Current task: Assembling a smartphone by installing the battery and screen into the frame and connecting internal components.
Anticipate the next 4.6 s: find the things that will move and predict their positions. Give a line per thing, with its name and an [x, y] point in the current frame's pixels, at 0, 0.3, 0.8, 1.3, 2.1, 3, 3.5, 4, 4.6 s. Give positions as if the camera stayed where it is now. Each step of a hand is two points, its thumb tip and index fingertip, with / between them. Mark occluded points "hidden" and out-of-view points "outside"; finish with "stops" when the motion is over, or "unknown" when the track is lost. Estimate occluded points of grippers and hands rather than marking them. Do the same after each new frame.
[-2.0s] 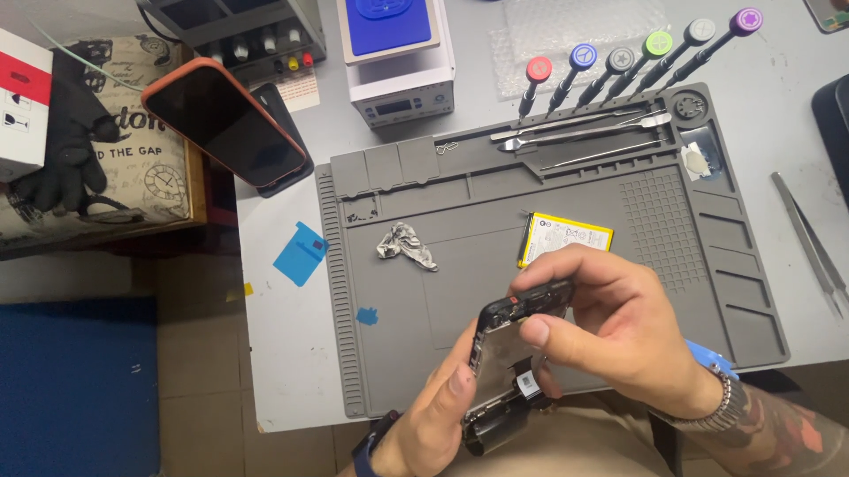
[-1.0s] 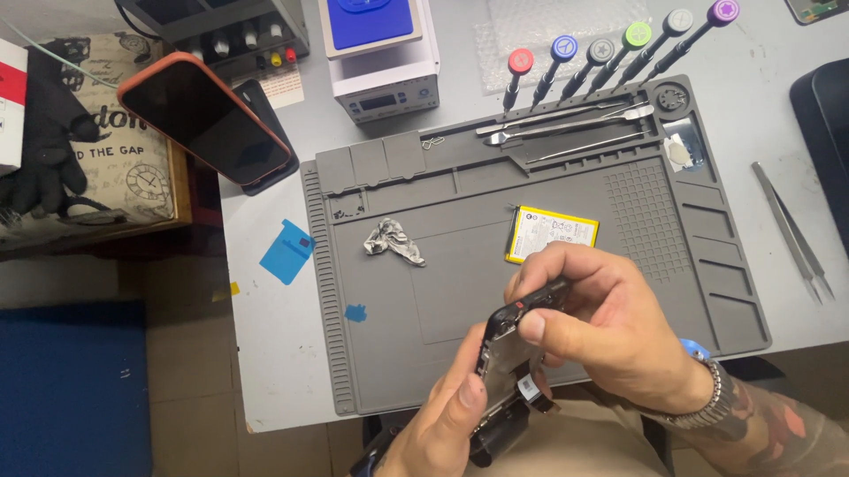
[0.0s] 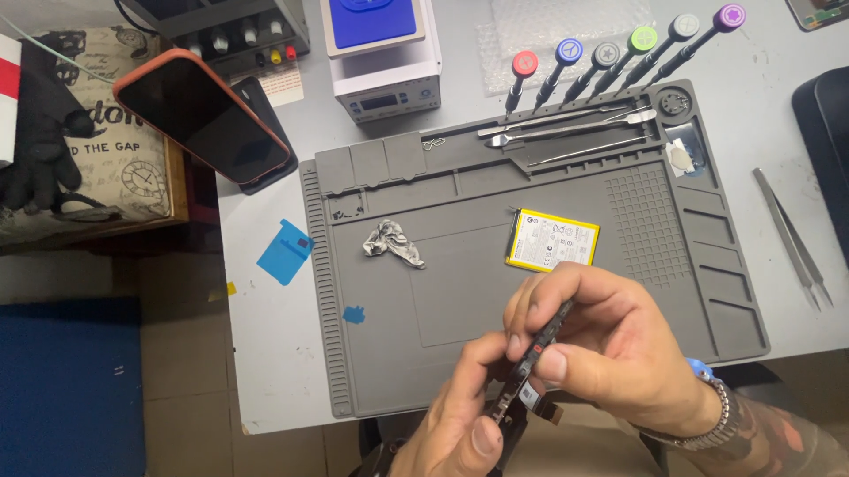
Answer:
black smartphone assembly (frame with screen): [520, 384] [517, 394] [522, 392] [530, 395] [550, 403] [561, 421] [562, 423] [563, 425] [543, 412]
left hand: [493, 418]/[528, 340] [484, 422]/[526, 346] [491, 452]/[507, 340] [511, 406]/[518, 352] [528, 406]/[535, 366] [536, 416]/[541, 389] [533, 420]/[539, 389] [536, 423]/[539, 387] [521, 414]/[534, 368]
right hand: [541, 358]/[538, 332] [538, 366]/[530, 330] [529, 394]/[521, 337] [549, 406]/[522, 345] [570, 422]/[552, 369] [595, 451]/[559, 391] [597, 455]/[560, 392] [594, 452]/[562, 394] [561, 430]/[556, 382]

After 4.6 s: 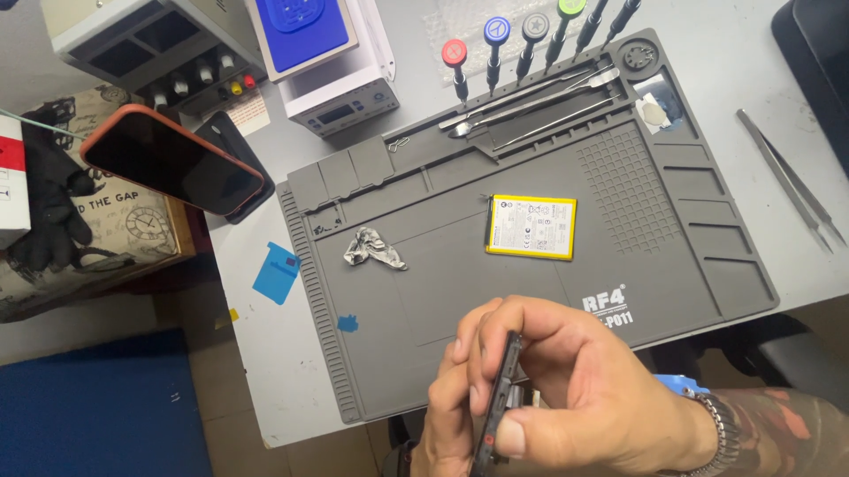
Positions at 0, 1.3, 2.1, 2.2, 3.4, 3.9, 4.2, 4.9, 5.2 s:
black smartphone assembly (frame with screen): [497, 411] [482, 384] [389, 299] [375, 298] [350, 310] [219, 445] [210, 442] [320, 341] [379, 304]
left hand: [483, 414]/[498, 364] [431, 369]/[516, 346] [384, 343]/[327, 250] [343, 319]/[313, 241] [236, 328]/[326, 215] outside/[136, 375] outside/[132, 370] [259, 365]/[274, 254] [353, 285]/[348, 219]
right hand: [498, 432]/[501, 381] [506, 316]/[510, 315] [489, 293]/[474, 266] [476, 303]/[461, 276] [417, 287]/[418, 253] [158, 233]/[196, 114] [162, 208]/[182, 126] [378, 252]/[372, 197] [434, 323]/[438, 297]

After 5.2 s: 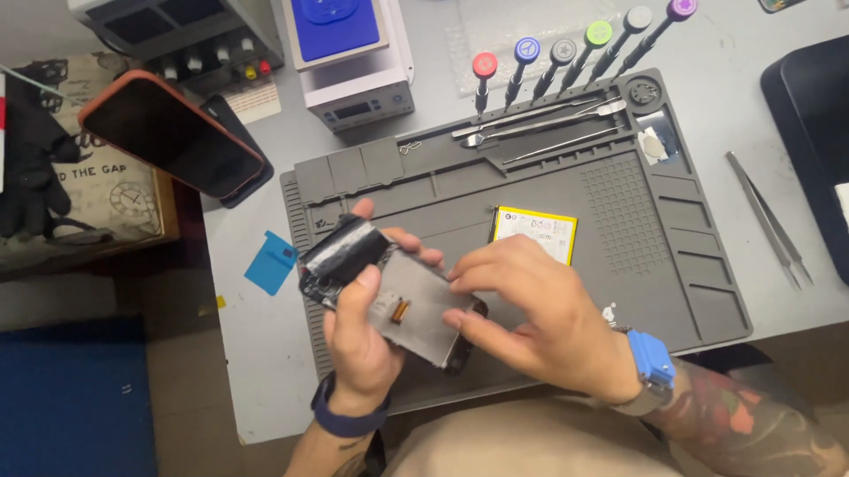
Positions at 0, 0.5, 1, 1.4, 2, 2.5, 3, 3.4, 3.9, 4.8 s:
black smartphone assembly (frame with screen): [391, 294] [384, 289] [378, 293] [367, 295] [374, 297] [388, 294] [390, 297] [389, 299] [387, 311] [386, 317]
left hand: [371, 272]/[366, 207] [356, 288]/[366, 212] [343, 296]/[359, 214] [339, 306]/[355, 215] [351, 315]/[367, 220] [362, 314]/[379, 220] [345, 302]/[396, 218] [340, 295]/[390, 215] [318, 293]/[384, 218] [324, 294]/[399, 223]
right hand: [448, 316]/[455, 290] [403, 329]/[428, 325] [396, 329]/[397, 320] [396, 339]/[386, 320] [404, 349]/[391, 326] [410, 352]/[400, 327] [413, 364]/[403, 317] [408, 407]/[390, 311] [426, 455]/[412, 348] [424, 439]/[403, 320]

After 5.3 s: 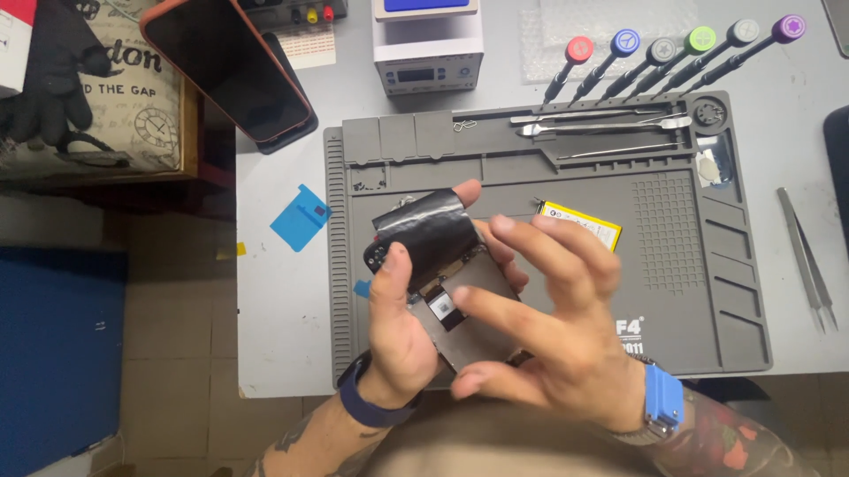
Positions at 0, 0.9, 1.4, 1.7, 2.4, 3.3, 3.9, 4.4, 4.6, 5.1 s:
black smartphone assembly (frame with screen): [448, 285] [423, 227] [422, 232] [421, 231] [418, 233] [466, 221] stops
yellow-edged phone battery: [578, 231] [575, 252] [453, 247] [444, 255] [435, 255] [469, 249] stops
left hand: [396, 247]/[473, 192] [373, 168]/[435, 141] [372, 169]/[439, 145] [372, 170]/[440, 147] [368, 178]/[445, 148] [472, 226]/[466, 222] [478, 227]/[466, 230] [478, 231]/[462, 239] [478, 229]/[454, 244] [477, 230]/[472, 220]
right hand: [462, 395]/[459, 297] [584, 250]/[588, 246] [480, 230]/[482, 218] [467, 240]/[473, 233] [462, 256]/[458, 231] [506, 208]/[503, 190] [497, 206]/[498, 191] [500, 206]/[502, 192] [500, 203]/[505, 193] [509, 215]/[506, 188]

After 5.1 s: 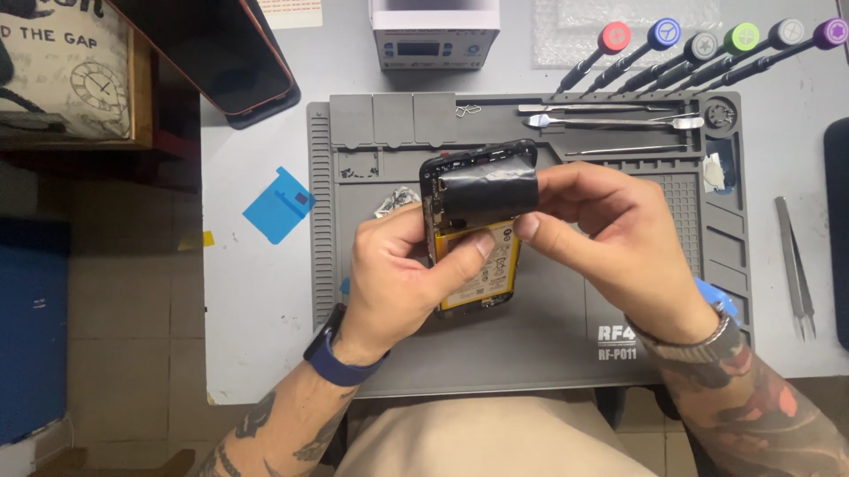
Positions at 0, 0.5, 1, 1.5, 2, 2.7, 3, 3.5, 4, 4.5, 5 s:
black smartphone assembly (frame with screen): [476, 228] [480, 232] [482, 236] [485, 233] [481, 193] [460, 249] [471, 263] stops
left hand: [485, 240]/[478, 227] [487, 246]/[464, 253] [485, 252]/[471, 253] [445, 225]/[473, 227] [476, 228]/[490, 196] [462, 195]/[465, 183] [474, 216]/[480, 219] [474, 222]/[469, 230] [474, 226]/[474, 217] [482, 230]/[481, 220] [482, 229]/[480, 225]
right hand: [520, 225]/[517, 193] [513, 229]/[522, 202] [516, 234]/[529, 217] [495, 244]/[501, 228] [476, 248]/[501, 203] [516, 275]/[488, 251] [519, 269]/[507, 290] [519, 275]/[508, 288] [517, 278]/[507, 292] stops

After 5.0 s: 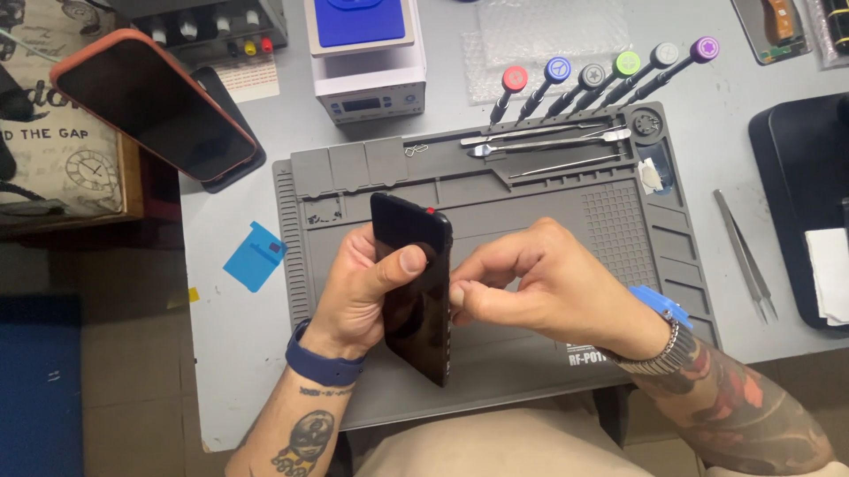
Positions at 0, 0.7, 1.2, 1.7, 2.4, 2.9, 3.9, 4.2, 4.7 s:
black smartphone assembly (frame with screen): [414, 288] [417, 287] [419, 287] [420, 288] [420, 289] [419, 289] [428, 245] [435, 234] [449, 218]
left hand: [418, 254]/[422, 250] [424, 256]/[426, 248] [425, 256]/[426, 251] [427, 257]/[424, 255] [426, 259]/[427, 253] [425, 257]/[421, 256] [446, 242]/[433, 236] [423, 236]/[422, 229] [362, 204]/[384, 204]
right hand: [449, 295]/[452, 309] [452, 298]/[454, 311] [453, 299]/[455, 312] [454, 298]/[457, 314] [454, 298]/[457, 314] [456, 297]/[457, 314] [452, 270]/[446, 247] [461, 260]/[454, 240] [469, 243]/[464, 226]

